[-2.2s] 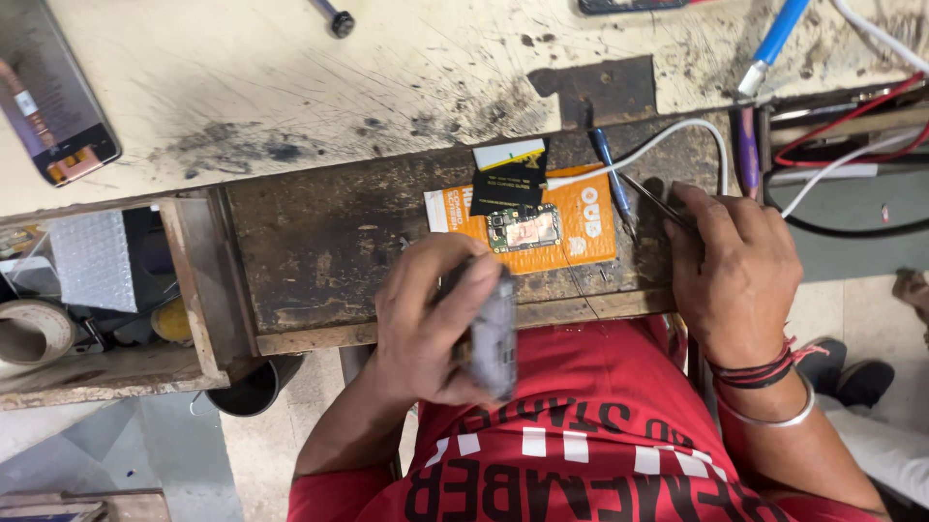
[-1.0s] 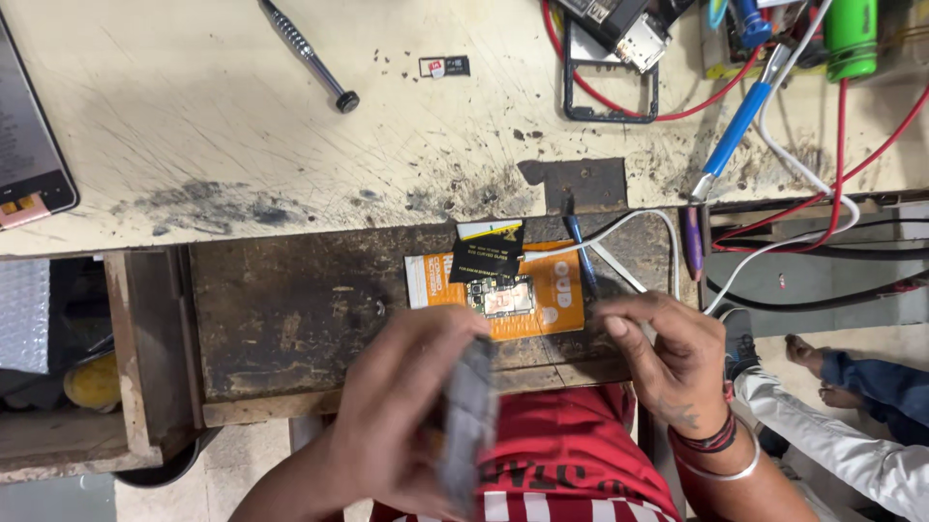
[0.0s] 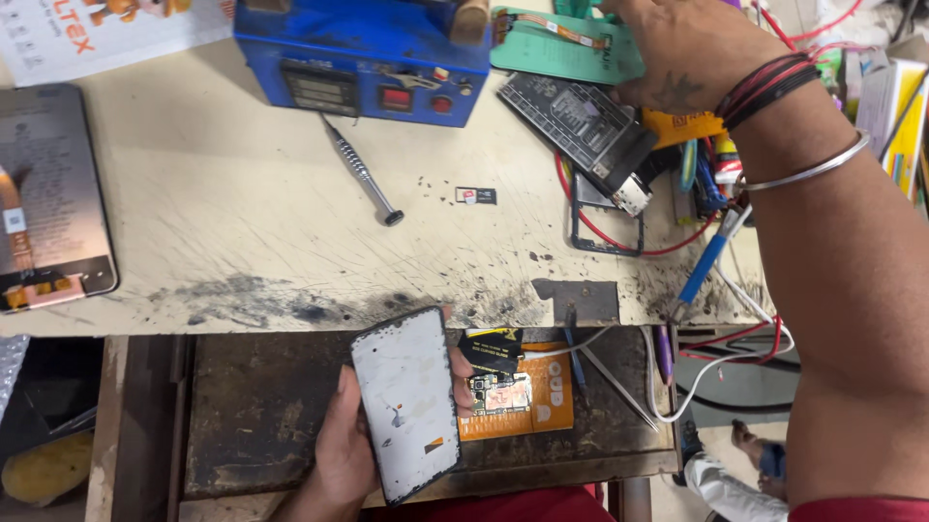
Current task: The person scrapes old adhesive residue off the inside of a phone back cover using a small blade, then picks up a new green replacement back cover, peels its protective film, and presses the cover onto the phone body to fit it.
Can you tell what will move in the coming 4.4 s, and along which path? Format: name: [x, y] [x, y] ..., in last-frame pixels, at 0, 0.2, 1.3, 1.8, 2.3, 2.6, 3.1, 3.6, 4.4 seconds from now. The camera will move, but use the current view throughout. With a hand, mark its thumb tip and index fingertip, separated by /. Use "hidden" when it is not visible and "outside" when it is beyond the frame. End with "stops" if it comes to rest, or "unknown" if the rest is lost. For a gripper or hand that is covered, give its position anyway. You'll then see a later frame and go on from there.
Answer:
grey phone mid-frame: [406, 403] [414, 401] [484, 423] [506, 455] [479, 447] [444, 408] [435, 422] [476, 454] [512, 457]
replacement screen with green back and black film: [563, 46] [572, 43] [622, 371] [665, 404] [762, 414] [751, 466] [599, 441] [590, 432] [624, 423]
left hand: [342, 359]/[438, 315] [352, 353]/[444, 314] [446, 361]/[534, 366] [469, 382]/[564, 396] [402, 387]/[525, 370] [380, 450]/[452, 308] outside/[415, 288] outside/[471, 363] outside/[513, 384]
right hand: [619, 99]/[602, 3] [624, 96]/outside [662, 406]/[701, 294] [581, 469]/[591, 320] [680, 423]/[671, 326] [653, 469]/[645, 370] [558, 514]/[571, 419] [549, 512]/[559, 400] [573, 503]/[562, 364]

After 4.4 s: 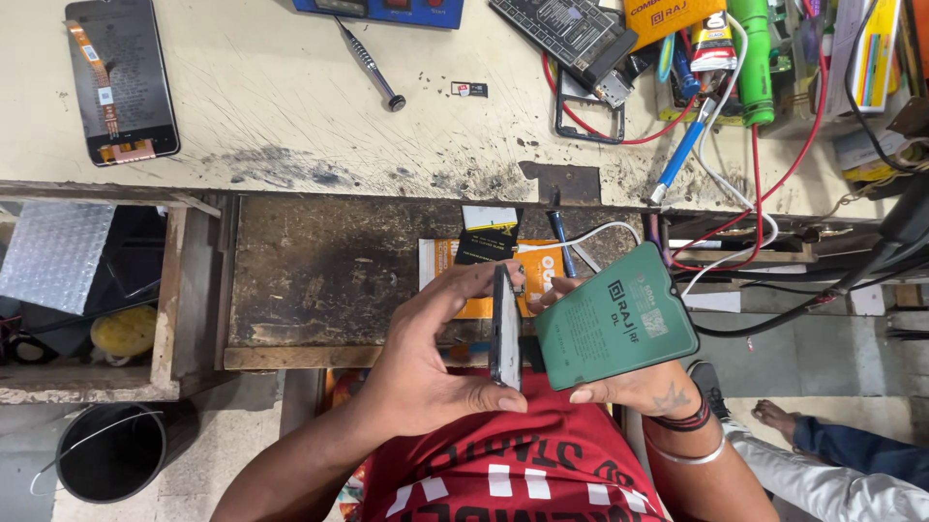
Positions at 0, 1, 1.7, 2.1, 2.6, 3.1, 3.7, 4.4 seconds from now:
grey phone mid-frame: [504, 328] [529, 331] [517, 320] [484, 322] [480, 321] [469, 323] [495, 351] [494, 362]
replacement screen with green back and black film: [615, 319] [607, 313] [537, 312] [521, 330] [521, 328] [511, 329] [504, 336] [504, 351]
left hand: [523, 413]/[506, 269] [557, 411]/[514, 269] [536, 392]/[512, 259] [513, 388]/[506, 268] [512, 383]/[501, 267] [506, 378]/[497, 269] [465, 351]/[489, 256] [454, 367]/[502, 270]
right hand: [570, 400]/[564, 282] [586, 384]/[563, 287] [549, 386]/[557, 301] [534, 395]/[530, 318] [533, 400]/[529, 320] [529, 402]/[522, 322] [563, 429]/[548, 361] [561, 462]/[526, 377]

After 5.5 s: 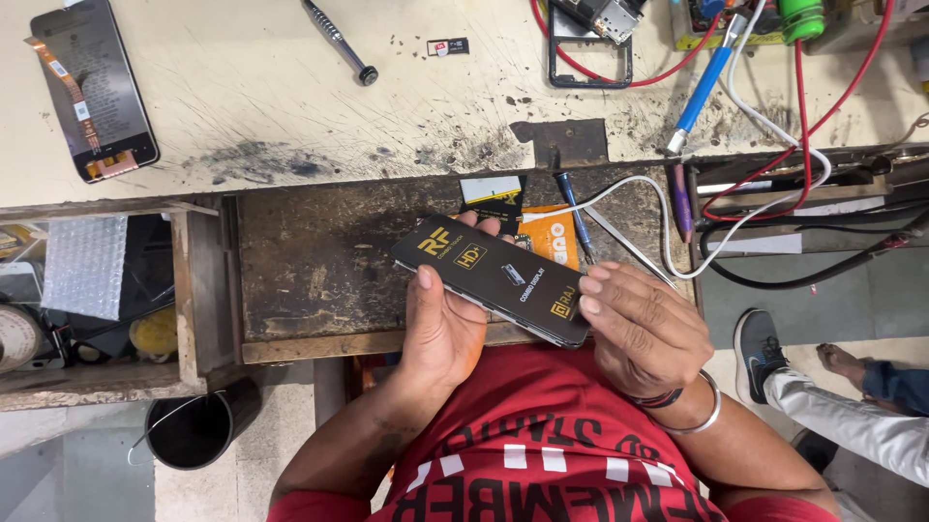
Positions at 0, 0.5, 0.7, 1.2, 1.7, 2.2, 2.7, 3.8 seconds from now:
grey phone mid-frame: [486, 297] [486, 299] [492, 295] [526, 307] [529, 277] [524, 316] [518, 345] [509, 297]
replacement screen with green back and black film: [496, 278] [495, 280] [497, 276] [527, 299] [530, 287] [526, 330] [530, 351] [515, 298]
left hand: [418, 271]/[462, 218] [427, 275]/[463, 218] [448, 308]/[444, 225] [514, 360]/[490, 250] [461, 290]/[488, 237] [401, 345]/[458, 241] [543, 380]/[566, 276] [530, 372]/[507, 235]
right hand: [590, 295]/[587, 297] [588, 304]/[583, 303] [606, 293]/[605, 269] [609, 276]/[582, 264] [614, 288]/[610, 266] [624, 311]/[622, 301] [591, 298]/[579, 277] [506, 373]/[514, 288]

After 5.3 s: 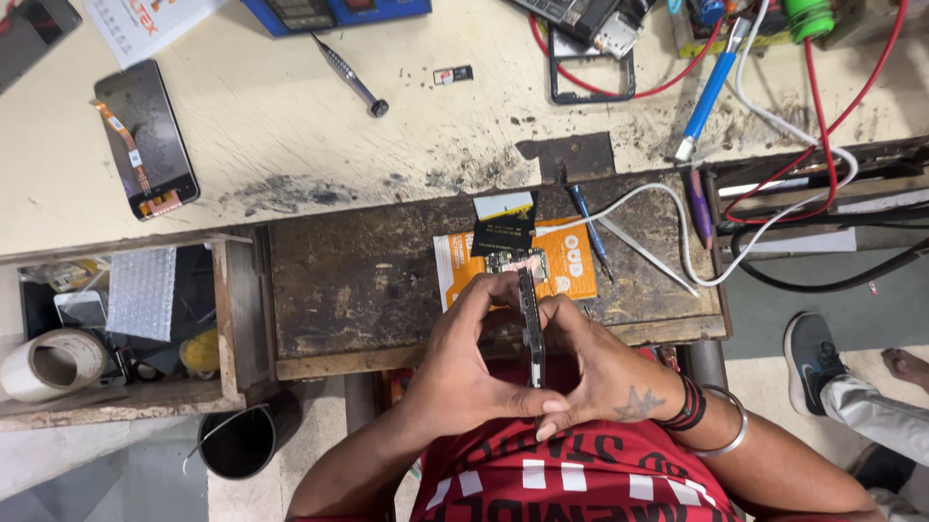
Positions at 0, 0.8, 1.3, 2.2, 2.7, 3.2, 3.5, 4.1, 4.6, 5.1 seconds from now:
grey phone mid-frame: [530, 326] [513, 340] [503, 329] [496, 337] [496, 341] [507, 329] [516, 323] [528, 314] stops
replacement screen with green back and black film: [537, 326] [530, 344] [527, 334] [525, 331] [524, 333] [525, 325] [529, 319] [533, 311] stops
left hand: [559, 408]/[524, 281] [546, 420]/[513, 299] [536, 395]/[497, 281] [523, 394]/[483, 254] [529, 399]/[489, 258] [537, 387]/[491, 258] [541, 393]/[495, 264] [499, 322]/[487, 269] [499, 319]/[492, 264] [488, 315]/[481, 267]
right hand: [540, 438]/[532, 328] [536, 442]/[538, 336] [537, 424]/[536, 307] [547, 401]/[535, 327] [547, 401]/[535, 343] [545, 394]/[536, 336] [544, 382]/[537, 330] [540, 365]/[533, 328] [543, 363]/[531, 326] [547, 362]/[526, 325]

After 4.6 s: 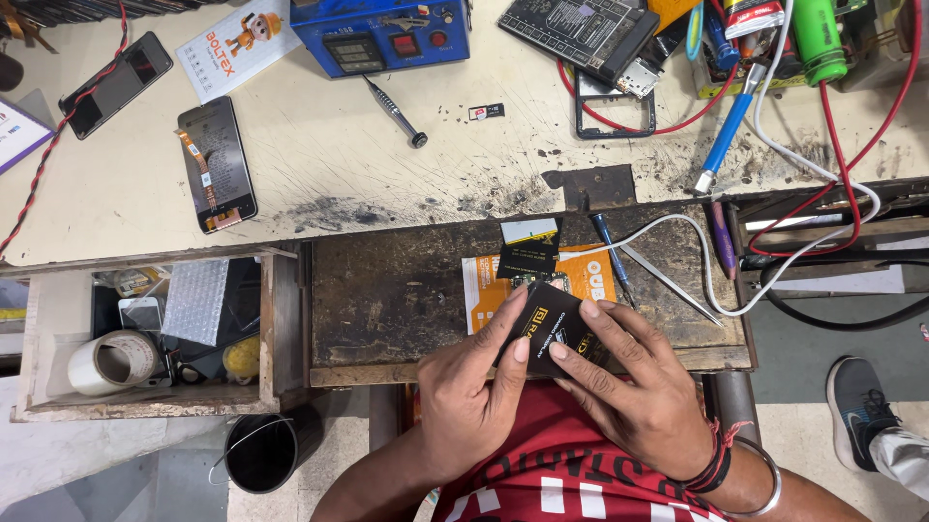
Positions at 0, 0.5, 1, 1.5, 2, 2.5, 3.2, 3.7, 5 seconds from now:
grey phone mid-frame: [552, 336] [548, 337] [530, 325] [532, 348] [556, 350] [589, 338] [583, 336] [579, 338] [522, 319]
replacement screen with green back and black film: [557, 334] [554, 334] [526, 343] [530, 361] [559, 366] [593, 347] [591, 345] [581, 343] hidden
left hand: [524, 340]/[519, 286] [513, 335]/[508, 289] [447, 339]/[442, 297] [434, 352]/[436, 328] [471, 363]/[472, 344] [510, 378]/[539, 371] [531, 375]/[575, 363] [562, 384]/[566, 355] [564, 382]/[495, 270]
right hand: [566, 387]/[555, 349] [570, 387]/[550, 348] [612, 365]/[616, 328] [616, 377]/[618, 355] [649, 353]/[652, 336] [673, 325]/[680, 305] [646, 339]/[648, 307] [636, 338]/[635, 299] [589, 345]/[584, 325]

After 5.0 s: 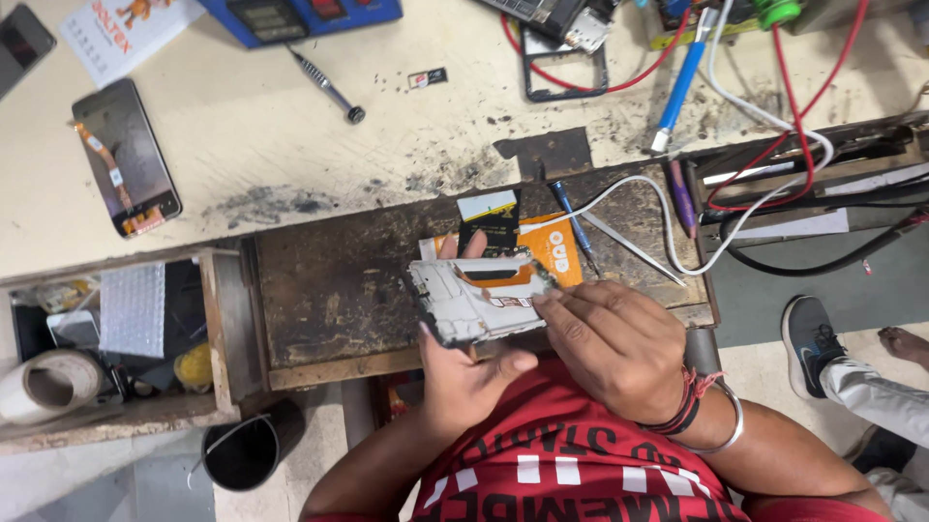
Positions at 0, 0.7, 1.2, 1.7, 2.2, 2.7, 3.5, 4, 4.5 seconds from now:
grey phone mid-frame: [483, 297] [502, 320] [481, 352] [465, 357] [440, 348] [472, 341] [507, 339] [510, 344] [514, 349]
small circuit board with copper shield: [503, 267] [503, 267] [503, 267] [503, 267] [499, 272] [539, 267] [497, 312] [486, 300] [487, 297]
left hand: [530, 357]/[452, 248] [536, 373]/[483, 264] [493, 416]/[481, 296] [419, 402]/[483, 298] [382, 368]/[477, 303] [419, 357]/[506, 304] [459, 349]/[541, 319] [460, 348]/[543, 302] [462, 346]/[548, 328]
right hand: [553, 317]/[546, 297] [552, 346]/[554, 308] [573, 338]/[563, 312] [528, 379]/[510, 350] [540, 292]/[544, 253] [590, 270]/[600, 256] [561, 292]/[562, 280] [554, 292]/[554, 270] [544, 290]/[546, 256]

